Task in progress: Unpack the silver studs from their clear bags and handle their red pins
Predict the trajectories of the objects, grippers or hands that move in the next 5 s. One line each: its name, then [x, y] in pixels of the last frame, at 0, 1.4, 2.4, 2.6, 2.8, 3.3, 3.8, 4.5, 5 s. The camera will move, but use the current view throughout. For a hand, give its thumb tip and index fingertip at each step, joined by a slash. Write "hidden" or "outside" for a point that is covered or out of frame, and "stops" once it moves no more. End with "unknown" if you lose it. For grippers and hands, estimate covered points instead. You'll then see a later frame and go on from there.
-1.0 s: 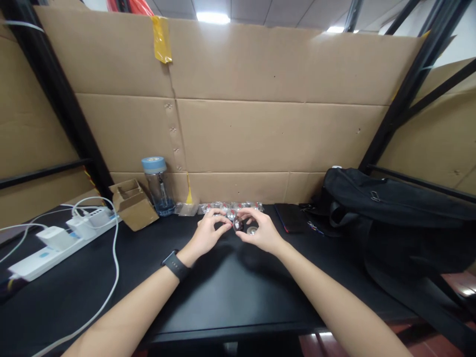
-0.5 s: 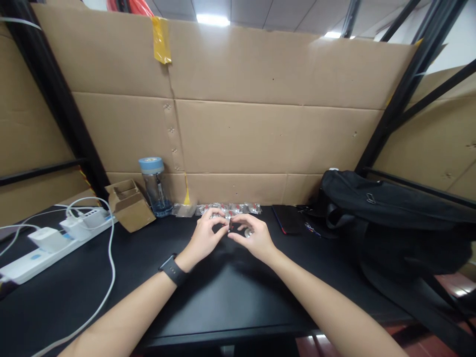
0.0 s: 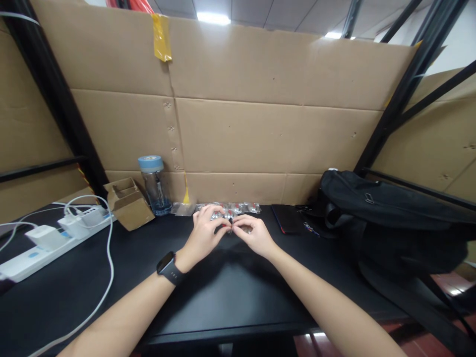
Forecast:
silver metal disc stud: [231, 225] [232, 249] stops
silver metal disc stud: hidden [250, 231] [229, 226] [230, 225] [230, 224] [232, 225] [232, 225] [232, 225] [235, 235]
small red pin: [231, 228] [234, 247] stops
small red pin: hidden [206, 227] [226, 226] [227, 225] [228, 224] [233, 226] [231, 227] [232, 227] [235, 233]
left hand: [229, 226]/[229, 227] [207, 226]/[204, 230] [227, 224]/[229, 226] [227, 223]/[228, 225] [227, 223]/[228, 223] [227, 225]/[228, 224] [228, 226]/[230, 226] [228, 225]/[230, 226] [234, 238]/[237, 231]
right hand: [234, 228]/[232, 230] [252, 238]/[246, 230] [232, 235]/[231, 222] [231, 236]/[233, 223] [232, 235]/[235, 225] [234, 236]/[238, 224] [232, 238]/[234, 232] [234, 230]/[234, 230] [239, 230]/[238, 231]

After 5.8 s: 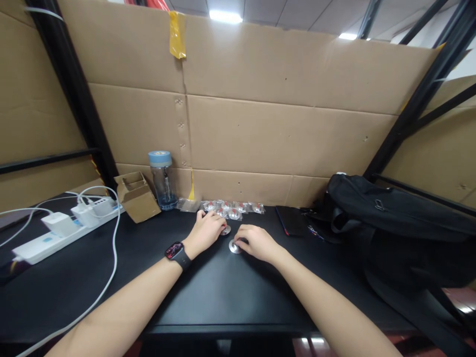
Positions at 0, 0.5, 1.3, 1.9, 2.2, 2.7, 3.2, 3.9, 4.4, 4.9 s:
silver metal disc stud: [235, 247] [241, 239] [236, 235] [237, 237] [236, 238] [236, 238] [243, 231] [260, 231] [252, 243] [241, 242]
silver metal disc stud: [225, 230] [231, 231] [233, 235] [230, 237] [230, 236] [230, 236] [238, 230] [253, 231] [248, 243] [239, 242]
small red pin: hidden hidden [239, 236] [236, 239] [236, 238] hidden hidden [261, 229] hidden hidden
small red pin: [230, 230] [228, 230] [230, 235] [227, 233] [225, 234] [225, 235] [233, 228] [253, 227] hidden hidden
small clear plastic bag: [189, 206] [189, 206] [189, 206] [189, 206] [189, 206] [195, 205] [190, 205] [234, 231] [237, 237] [233, 236]
left hand: [224, 225]/[225, 230] [229, 227]/[229, 230] [232, 233]/[232, 233] [203, 217]/[205, 211] [193, 213]/[193, 205] [192, 210]/[193, 204] [183, 201]/[184, 196] [231, 257]/[244, 248] [230, 270]/[245, 257] [229, 273]/[246, 258]
right hand: [239, 242]/[236, 244] [246, 235]/[245, 239] [238, 237]/[234, 228] [228, 250]/[229, 228] [230, 246]/[228, 228] [231, 245]/[226, 228] [239, 237]/[233, 219] [258, 239]/[248, 224] [250, 252]/[248, 247] [245, 249]/[243, 240]

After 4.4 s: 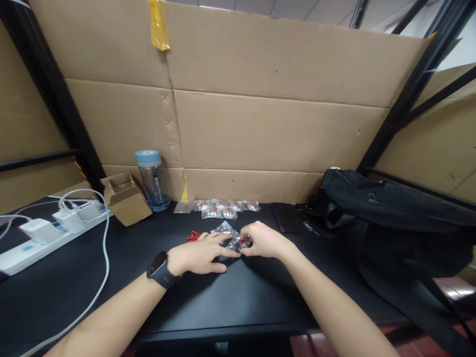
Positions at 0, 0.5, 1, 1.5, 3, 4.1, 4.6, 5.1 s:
silver metal disc stud: [245, 242] [235, 241] [230, 242] [230, 240] [229, 234] [226, 234] [227, 232] [228, 225]
silver metal disc stud: [242, 242] [233, 241] [229, 242] [228, 240] [228, 234] [225, 233] [226, 232] [226, 225]
small clear plastic bag: [227, 237] [224, 237] [220, 237] [220, 234] [224, 234] [225, 241] [225, 240] [227, 226]
left hand: [223, 270]/[239, 256] [223, 274]/[240, 257] [220, 273]/[237, 255] [219, 276]/[236, 254] [216, 272]/[235, 251] [214, 270]/[229, 261] [218, 242]/[219, 238] [220, 230]/[216, 238]
right hand: [244, 251]/[242, 246] [239, 247]/[237, 239] [236, 246]/[232, 240] [234, 245]/[237, 236] [236, 237]/[236, 229] [233, 234]/[230, 228] [239, 242]/[235, 237] [239, 229]/[237, 223]

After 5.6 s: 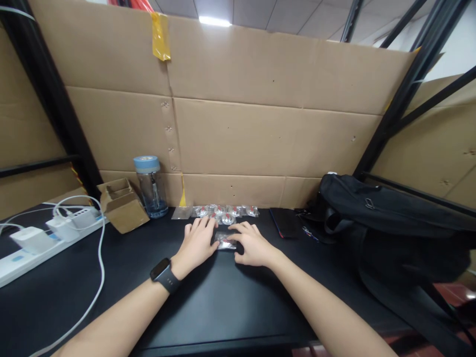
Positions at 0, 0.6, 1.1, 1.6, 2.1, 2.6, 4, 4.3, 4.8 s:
silver metal disc stud: [227, 241] [227, 234] [227, 229] [226, 228] [231, 222] [242, 217] hidden hidden hidden
silver metal disc stud: [225, 241] [226, 234] [226, 229] [225, 229] [229, 222] [240, 217] hidden hidden hidden
silver metal disc stud: hidden hidden hidden hidden [247, 238] [247, 238] [230, 226] [227, 229] [227, 229]
small red pin: hidden hidden hidden hidden hidden [195, 244] [228, 229] stops
small clear plastic bag: [227, 241] [226, 238] [227, 230] [226, 228] [229, 223] [242, 217] [242, 214] hidden hidden
left hand: [217, 239]/[218, 232] [224, 243]/[225, 237] [223, 231]/[224, 225] [222, 233]/[223, 217] [223, 232]/[224, 217] [198, 231]/[202, 231] [225, 228]/[226, 231] stops
right hand: [236, 254]/[227, 242] [233, 237]/[231, 241] [229, 239]/[230, 233] [234, 231]/[231, 233] [235, 228]/[234, 224] [247, 220]/[250, 218] [231, 238]/[233, 221] [229, 241]/[231, 223] [227, 242]/[230, 225]

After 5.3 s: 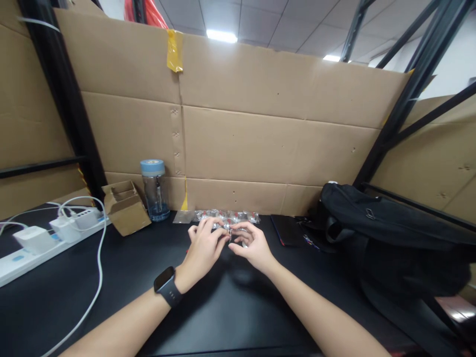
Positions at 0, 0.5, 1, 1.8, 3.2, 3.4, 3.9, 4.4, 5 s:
silver metal disc stud: [230, 234] [230, 237] [231, 237] [231, 237] [233, 237] [231, 242] [229, 250] [235, 256] [235, 256]
small red pin: [228, 236] [228, 238] [228, 239] [228, 237] [230, 240] [231, 243] [232, 249] [235, 252] [235, 252]
left hand: [225, 235]/[228, 236] [225, 237]/[226, 239] [225, 236]/[227, 237] [226, 235]/[228, 236] [227, 238]/[228, 238] [222, 244]/[232, 229] [230, 254]/[234, 243] [196, 250]/[196, 248] [199, 251]/[198, 248]
right hand: [230, 247]/[234, 230] [230, 249]/[233, 231] [231, 248]/[234, 232] [231, 249]/[235, 231] [235, 242]/[233, 243] [236, 244]/[236, 245] [238, 246]/[237, 247] [245, 251]/[240, 242] [253, 251]/[245, 242]

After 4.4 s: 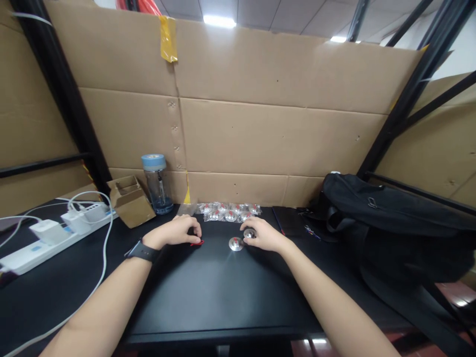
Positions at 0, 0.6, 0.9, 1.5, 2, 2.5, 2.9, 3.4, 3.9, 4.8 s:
silver metal disc stud: [249, 234] [251, 234] [249, 233] [240, 224] [232, 227] [230, 227] [232, 228] [234, 232] [233, 237] [226, 249]
small red pin: [198, 243] [202, 241] [200, 241] [220, 225] [229, 228] [228, 228] [231, 230] [228, 231] [229, 238] [228, 245]
left hand: [199, 240]/[199, 238] [202, 241]/[201, 239] [200, 240]/[199, 242] [222, 227]/[220, 228] [229, 226]/[230, 227] [225, 227]/[228, 228] [228, 228]/[229, 230] [233, 242]/[234, 222] [231, 244]/[230, 230] [228, 244]/[227, 245]
right hand: [246, 241]/[241, 232] [254, 240]/[247, 233] [255, 241]/[247, 234] [243, 233]/[239, 220] [233, 238]/[234, 222] [230, 238]/[234, 223] [234, 231]/[234, 232] [235, 233]/[235, 235] [236, 237]/[237, 239] [233, 243]/[232, 244]

